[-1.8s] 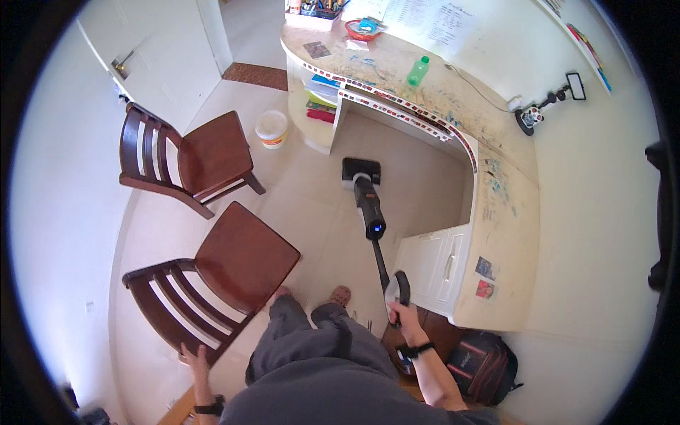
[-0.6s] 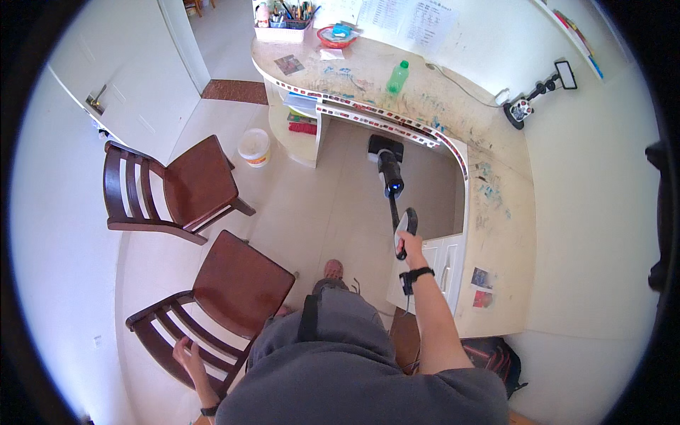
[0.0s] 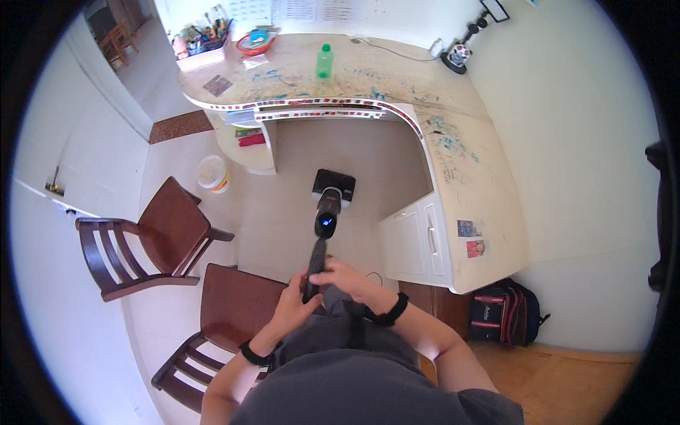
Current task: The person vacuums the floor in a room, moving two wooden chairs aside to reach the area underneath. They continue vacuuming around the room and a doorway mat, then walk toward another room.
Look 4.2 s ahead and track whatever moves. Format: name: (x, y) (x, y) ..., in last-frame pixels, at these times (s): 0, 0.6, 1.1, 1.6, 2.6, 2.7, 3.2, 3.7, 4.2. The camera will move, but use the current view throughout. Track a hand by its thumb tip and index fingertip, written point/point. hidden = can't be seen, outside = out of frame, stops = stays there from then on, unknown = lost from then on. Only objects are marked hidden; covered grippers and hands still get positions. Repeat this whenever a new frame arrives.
black upright vacuum cleaner: (327, 216) (345, 163) (352, 128) (347, 129) (309, 152) (327, 150) (371, 164) (299, 178) (344, 162)
left hand: (322, 294)/(310, 273) (293, 234)/(289, 222) (289, 168)/(291, 160) (290, 167)/(294, 159) (204, 143)/(199, 139) (231, 144)/(226, 142) (294, 195)/(294, 190) (191, 187)/(186, 183) (254, 170)/(256, 166)
right hand: (312, 275)/(312, 278) (400, 320)/(399, 323) (408, 304)/(405, 306) (290, 344)/(284, 345) (344, 299)/(342, 301) (350, 289)/(347, 291) (342, 301)/(340, 304) (350, 292)/(348, 294) (334, 320)/(330, 321)

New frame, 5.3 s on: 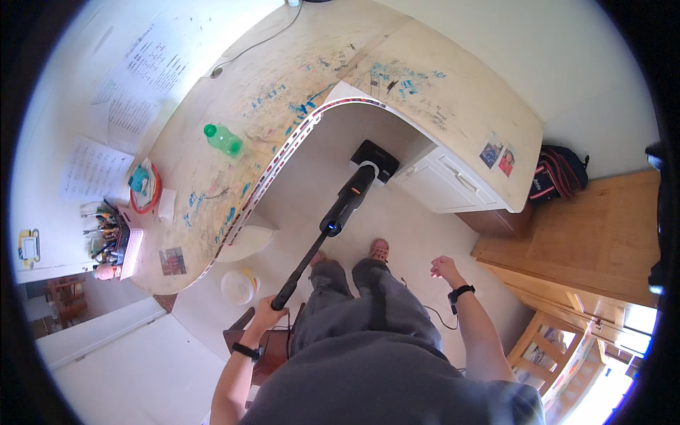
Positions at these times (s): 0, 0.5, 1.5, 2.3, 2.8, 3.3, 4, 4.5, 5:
black upright vacuum cleaner: (341, 211) (375, 177) (347, 208) (396, 209) (409, 216) (366, 121) (416, 223) (435, 272) (376, 204)
left hand: (287, 311)/(279, 307) (338, 259)/(332, 253) (303, 319)/(300, 318) (364, 270)/(379, 274) (239, 320)/(241, 322) (340, 360)/(345, 360) (377, 334)/(378, 329) (414, 337)/(416, 335) (470, 348)/(470, 344)
right hand: (433, 265)/(432, 266) (394, 260)/(393, 257) (430, 253)/(429, 256) (416, 305)/(419, 299) (428, 290)/(432, 292) (398, 181)/(403, 185) (485, 248)/(491, 251) (509, 270)/(515, 270) (427, 216)/(434, 215)

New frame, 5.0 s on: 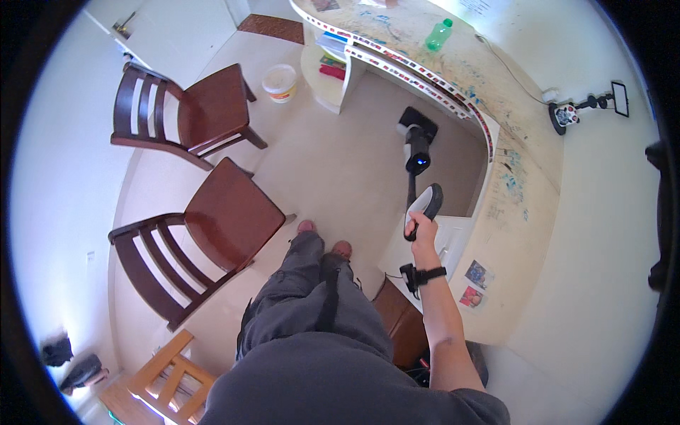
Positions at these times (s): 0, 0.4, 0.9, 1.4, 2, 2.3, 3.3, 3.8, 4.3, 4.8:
black upright vacuum cleaner: (418, 154) (400, 191) (333, 308) (353, 279) (366, 155) (347, 172) (291, 298) (318, 225) (278, 272) (235, 324)
left hand: (245, 327)/(249, 327) (233, 330)/(238, 330) (217, 320)/(221, 321) (223, 336)/(226, 337) (198, 372)/(201, 371) (128, 343)/(128, 336) (170, 270)/(173, 260) (103, 187)/(107, 174) (165, 227)/(171, 219) (200, 264)/(197, 251)
right hand: (413, 211)/(416, 218) (389, 267)/(389, 274) (351, 415)/(354, 417) (398, 365)/(400, 373) (368, 207)/(369, 216) (342, 233)/(342, 239) (287, 392)/(291, 397) (286, 315)/(290, 319) (229, 377)/(234, 381) (184, 409)/(192, 413)

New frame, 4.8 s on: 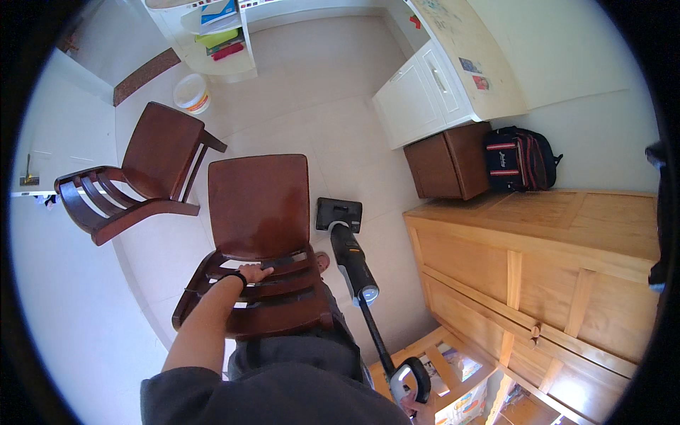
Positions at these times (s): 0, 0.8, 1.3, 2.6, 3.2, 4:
black upright vacuum cleaner: (357, 273) (372, 165) (406, 144) (404, 179) (401, 170) (419, 170)
dark wooden slat-back chair: (258, 246) (255, 233) (257, 208) (326, 67) (340, 50) (346, 50)
left hand: (273, 271)/(258, 269) (266, 251)/(258, 256) (264, 232)/(256, 236) (324, 79)/(315, 87) (346, 59)/(339, 67) (335, 28)/(329, 39)
right hand: (407, 396)/(415, 392) (381, 288)/(390, 290) (431, 251)/(436, 250) (401, 290)/(407, 299) (386, 276)/(392, 290) (399, 292)/(403, 301)

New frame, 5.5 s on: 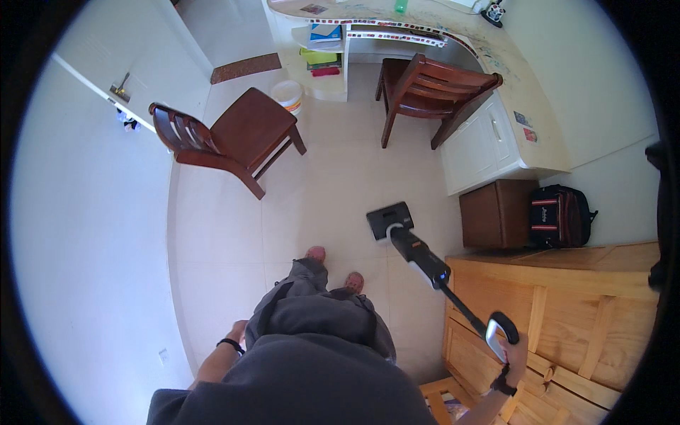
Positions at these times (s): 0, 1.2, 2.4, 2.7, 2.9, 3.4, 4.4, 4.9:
black upright vacuum cleaner: (427, 263) (315, 210) (290, 119) (284, 118) (281, 117) (306, 124) (306, 116) (320, 170)
dark wooden slat-back chair: (231, 138) (231, 138) (231, 138) (226, 140) (225, 138) (224, 135) (233, 150) (244, 149)
left hand: (245, 322)/(249, 323) (225, 358)/(229, 359) (172, 140)/(175, 135) (187, 147)/(193, 146) (189, 151)/(196, 150) (169, 120)/(174, 116) (218, 157)/(215, 157) (224, 163)/(220, 163)
right hand: (501, 343)/(505, 345) (352, 312)/(357, 314) (302, 198)/(306, 201) (292, 198)/(295, 202) (270, 197)/(273, 203) (290, 217)/(298, 220) (257, 195)/(266, 201) (301, 281)/(306, 281)

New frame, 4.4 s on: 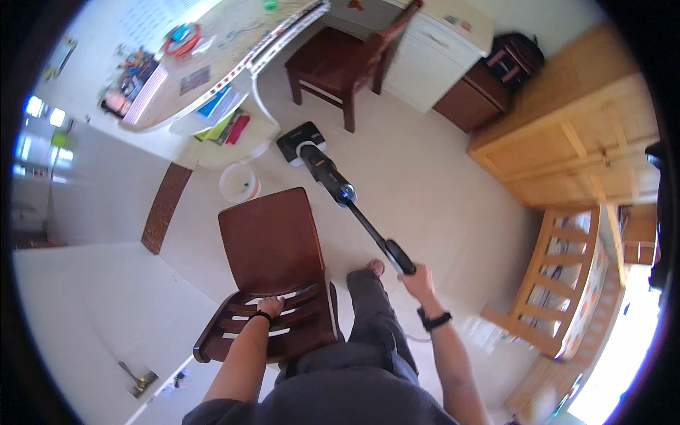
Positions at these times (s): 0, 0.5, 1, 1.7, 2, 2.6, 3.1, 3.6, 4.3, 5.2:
black upright vacuum cleaner: (334, 182) (402, 205) (441, 279) (436, 262) (448, 223) (434, 237) (439, 258) (457, 178) (452, 177) (438, 241)
dark wooden slat-back chair: (274, 276) (285, 265) (296, 214) (306, 149) (305, 138) (312, 139) (314, 150) (342, 130) (348, 128) (336, 138)
left hand: (284, 298)/(275, 301) (296, 295)/(287, 298) (291, 248)/(282, 255) (299, 170)/(294, 180) (313, 154)/(310, 166) (324, 156)/(324, 167) (323, 163)/(322, 174) (316, 168)/(305, 158) (329, 172)/(306, 170) (311, 197)/(309, 184)
right hand: (401, 278)/(407, 272) (478, 275)/(477, 271) (497, 376)/(502, 373) (423, 394)/(424, 397) (415, 337)/(416, 345) (409, 368)/(411, 373) (470, 384)/(477, 382) (508, 279)/(508, 270) (512, 267)/(509, 255) (470, 349)/(477, 347)

